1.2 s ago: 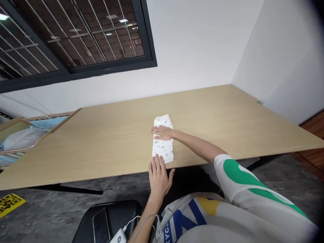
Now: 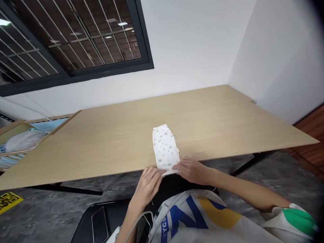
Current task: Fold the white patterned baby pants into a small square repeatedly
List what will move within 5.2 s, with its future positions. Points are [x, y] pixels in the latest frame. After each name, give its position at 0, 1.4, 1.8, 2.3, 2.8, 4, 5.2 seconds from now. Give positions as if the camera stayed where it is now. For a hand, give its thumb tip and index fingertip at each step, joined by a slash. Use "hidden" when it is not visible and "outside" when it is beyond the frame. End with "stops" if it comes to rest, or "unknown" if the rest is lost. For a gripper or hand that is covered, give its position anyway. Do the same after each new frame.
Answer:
white patterned baby pants: [166, 149] [165, 139] [165, 142] [165, 140] [163, 133] stops
left hand: [160, 175]/[166, 172] [177, 160]/[168, 155] [176, 160]/[169, 149] [162, 154]/[163, 153] [157, 138]/[154, 136] [162, 135]/[155, 130] [158, 136]/[157, 131]
right hand: [177, 171]/[174, 172] [157, 161]/[148, 157] [159, 139]/[154, 134] [165, 139]/[165, 138] [167, 131]/[168, 131] [164, 135]/[162, 126] [167, 124]/[165, 120]

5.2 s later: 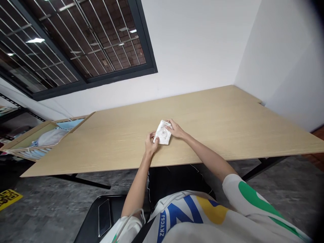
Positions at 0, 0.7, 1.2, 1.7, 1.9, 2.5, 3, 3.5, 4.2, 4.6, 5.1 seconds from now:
white patterned baby pants: [163, 133] [166, 136] [165, 136] [167, 135] [166, 135] [210, 169] [244, 191] [229, 182] [217, 176] [190, 155] [174, 143]
left hand: [157, 137]/[156, 132] [166, 143]/[167, 143] [167, 145]/[168, 143] [157, 136]/[157, 138] [162, 137]/[159, 141] [204, 172]/[200, 171] [246, 215]/[237, 193] [227, 184]/[229, 176] [191, 152]/[195, 153] [163, 135]/[168, 130] [142, 126]/[150, 125]
right hand: [166, 126]/[165, 122] [162, 135]/[157, 130] [163, 135]/[160, 131] [170, 126]/[169, 123] [168, 130]/[168, 127] [213, 157]/[212, 156] [241, 174]/[242, 174] [234, 182]/[231, 165] [248, 172]/[241, 164] [231, 149]/[226, 144] [196, 123]/[189, 123]

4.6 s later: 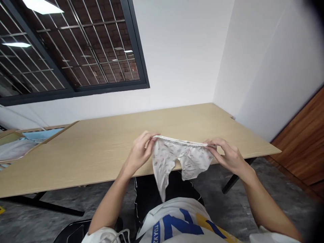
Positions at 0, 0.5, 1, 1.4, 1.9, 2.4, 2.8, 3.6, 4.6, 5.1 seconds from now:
white patterned baby pants: [178, 156] [165, 148] [162, 150] [162, 146] [161, 147] [157, 146] [153, 147] [149, 151] [150, 146] [150, 150]
left hand: [156, 139]/[160, 135] [136, 133]/[144, 132] [148, 139]/[147, 133] [152, 136]/[150, 130] [188, 165]/[182, 164] [173, 157]/[171, 165] [153, 159]/[152, 170] [139, 170]/[139, 173] [150, 180]/[153, 167] [148, 180]/[152, 168]
right hand: [210, 150]/[206, 145] [183, 131]/[177, 131] [170, 134]/[167, 135] [171, 131]/[167, 130] [172, 128]/[172, 127] [168, 126]/[167, 126] [158, 125]/[158, 125] [142, 133]/[143, 132] [142, 159]/[138, 152] [147, 138]/[147, 133]

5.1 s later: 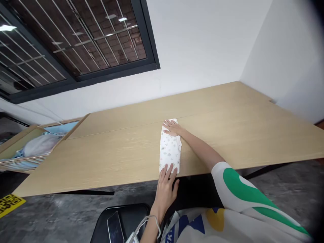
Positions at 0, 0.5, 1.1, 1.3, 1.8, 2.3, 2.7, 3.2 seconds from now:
white patterned baby pants: [170, 146] [173, 149] [174, 150] [176, 155] [182, 159] [179, 150] stops
left hand: [175, 180]/[178, 169] [174, 183]/[183, 172] [168, 180]/[174, 174] [172, 186]/[176, 180] [171, 163]/[169, 157] [173, 144]/[171, 139] [193, 175]/[187, 162] [191, 175]/[186, 160]
right hand: [163, 131]/[162, 125] [167, 132]/[163, 125] [185, 174]/[182, 172] [188, 182]/[186, 180] [193, 160]/[190, 156] [182, 135]/[181, 133] [170, 175]/[163, 167] [170, 150]/[165, 143]

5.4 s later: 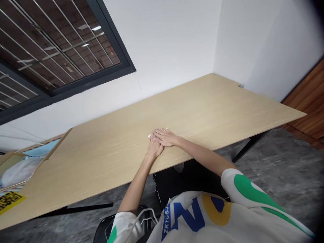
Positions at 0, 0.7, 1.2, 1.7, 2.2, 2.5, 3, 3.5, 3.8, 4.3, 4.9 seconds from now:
white patterned baby pants: [159, 135] [160, 136] [157, 132] [162, 136] [160, 134] [161, 135] [162, 136] [201, 154] [263, 182] [239, 157] [183, 168]
left hand: [163, 140]/[161, 131] [159, 141]/[157, 136] [153, 136]/[151, 133] [159, 140]/[155, 135] [166, 148]/[167, 147] [166, 146]/[167, 142] [157, 137]/[155, 142] [195, 152]/[191, 153] [263, 197]/[254, 174] [240, 160]/[244, 157] [145, 142]/[151, 140]
right hand: [154, 138]/[151, 134] [163, 141]/[159, 132] [161, 128]/[160, 123] [166, 120]/[165, 116] [157, 140]/[153, 139] [161, 132]/[158, 126] [162, 131]/[163, 128] [202, 140]/[201, 139] [259, 151]/[265, 149] [240, 157]/[254, 138] [219, 155]/[223, 143]

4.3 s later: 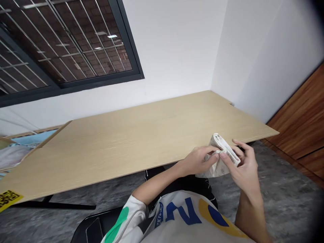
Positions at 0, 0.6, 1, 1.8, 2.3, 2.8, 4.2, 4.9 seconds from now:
white patterned baby pants: [221, 155] [176, 157] [163, 148] [163, 146] [162, 141] [161, 141] [145, 144] [149, 145]
left hand: [221, 157]/[225, 155] [149, 133]/[153, 133] [132, 138]/[140, 139] [149, 137]/[147, 132] [155, 128]/[154, 125] [185, 157]/[182, 156] [143, 168]/[144, 160] [153, 175]/[150, 163]
right hand: [221, 155]/[233, 141] [206, 151]/[209, 141] [191, 139]/[183, 138] [170, 129]/[168, 129] [170, 122]/[167, 122] [169, 120]/[170, 120] [132, 136]/[132, 132] [144, 145]/[140, 140]

